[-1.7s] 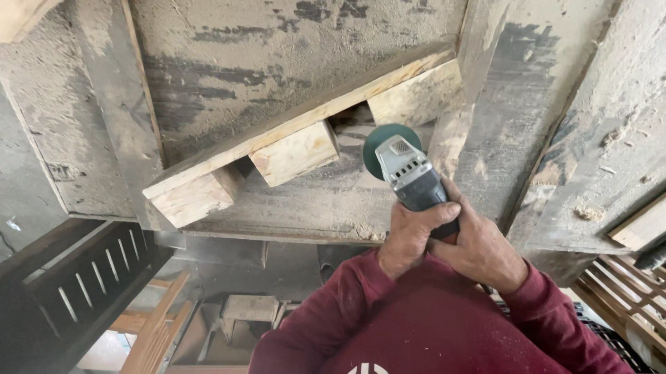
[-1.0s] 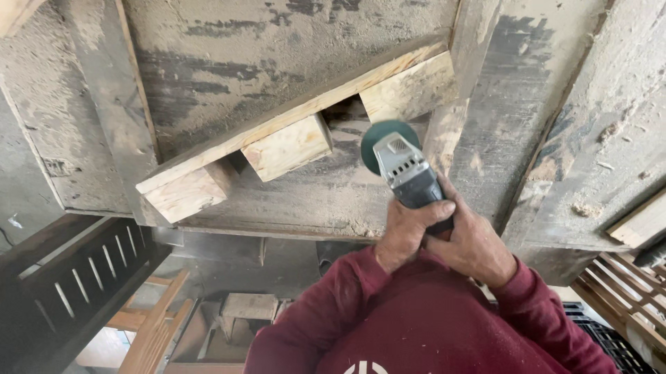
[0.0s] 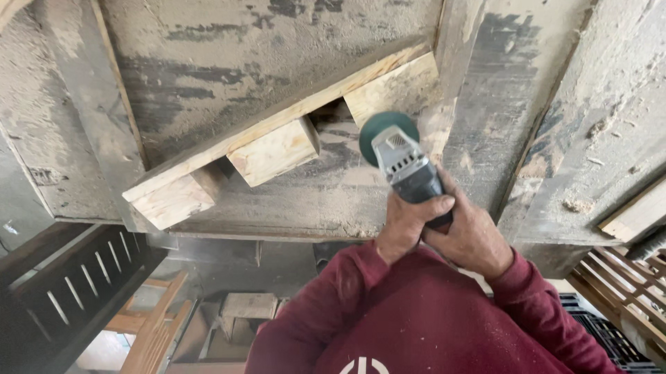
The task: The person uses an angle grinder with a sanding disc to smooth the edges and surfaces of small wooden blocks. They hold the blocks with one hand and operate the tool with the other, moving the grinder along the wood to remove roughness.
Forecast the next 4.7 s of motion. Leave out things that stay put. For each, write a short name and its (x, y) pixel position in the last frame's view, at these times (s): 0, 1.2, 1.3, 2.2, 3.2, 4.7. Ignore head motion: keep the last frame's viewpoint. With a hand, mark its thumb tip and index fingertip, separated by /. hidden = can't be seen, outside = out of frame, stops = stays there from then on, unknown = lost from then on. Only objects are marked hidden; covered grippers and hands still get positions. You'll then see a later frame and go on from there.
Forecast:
angle grinder with green sanding disc: (406, 169) (461, 142) (463, 141) (463, 145) (432, 149) (455, 103)
left hand: (451, 204)/(446, 188) (500, 181)/(495, 160) (502, 180)/(498, 160) (505, 179)/(502, 163) (477, 181)/(471, 164) (500, 137)/(495, 125)
right hand: (424, 232)/(445, 165) (465, 207)/(500, 144) (465, 207)/(501, 143) (472, 206)/(501, 140) (449, 211)/(471, 147) (467, 175)/(492, 105)

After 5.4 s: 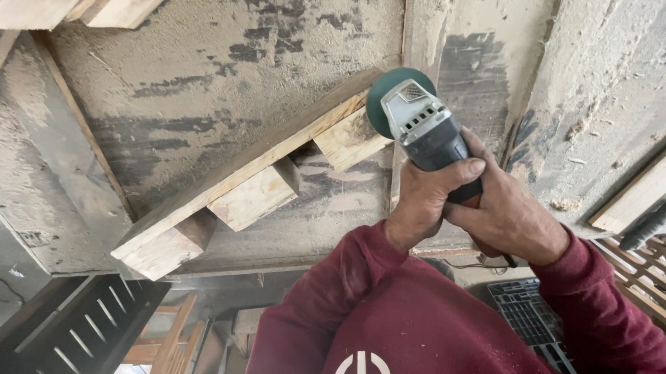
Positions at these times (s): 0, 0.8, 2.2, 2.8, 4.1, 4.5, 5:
angle grinder with green sanding disc: (427, 132) (402, 156) (422, 153) (427, 159) (387, 188) (391, 190) (398, 182)
left hand: (473, 171)/(468, 155) (452, 192)/(449, 178) (468, 201)/(464, 185) (475, 196)/(471, 179) (431, 215)/(425, 194) (434, 215)/(429, 197) (441, 226)/(439, 209)
right hand: (448, 210)/(472, 136) (433, 232)/(451, 151) (440, 236)/(459, 158) (445, 229)/(465, 155) (413, 248)/(424, 171) (414, 248)/(430, 171) (420, 255)/(440, 182)

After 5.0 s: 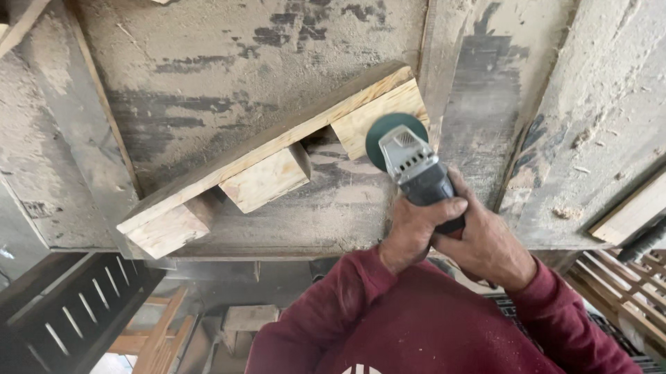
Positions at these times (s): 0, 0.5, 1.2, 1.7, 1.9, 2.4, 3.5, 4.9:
angle grinder with green sanding disc: (416, 168) (428, 179) (448, 171) (432, 148) (421, 169) (392, 172) (472, 194) (405, 184)
left hand: (459, 210)/(457, 195) (471, 207)/(467, 186) (492, 195)/(486, 174) (474, 191)/(470, 176) (468, 198)/(460, 178) (437, 206)/(434, 188) (501, 243)/(496, 215) (359, 270)/(371, 263)
right hand: (435, 242)/(457, 171) (442, 238)/(467, 162) (456, 227)/(485, 157) (447, 228)/(474, 158) (441, 231)/(465, 153) (421, 237)/(433, 163) (457, 253)/(484, 207) (380, 219)/(398, 177)

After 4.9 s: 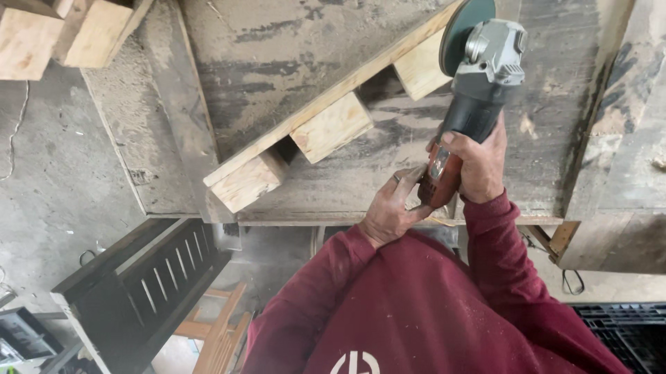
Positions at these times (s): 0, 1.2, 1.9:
angle grinder with green sanding disc: (475, 104) (444, 99) (461, 123)
wooden plank with three blocks: (333, 108) (336, 86) (331, 89)
left hand: (424, 211)/(435, 205) (333, 88)/(327, 63) (358, 104)/(293, 60)
right hand: (450, 137)/(465, 104) (418, 134)/(438, 100) (444, 160)/(455, 120)

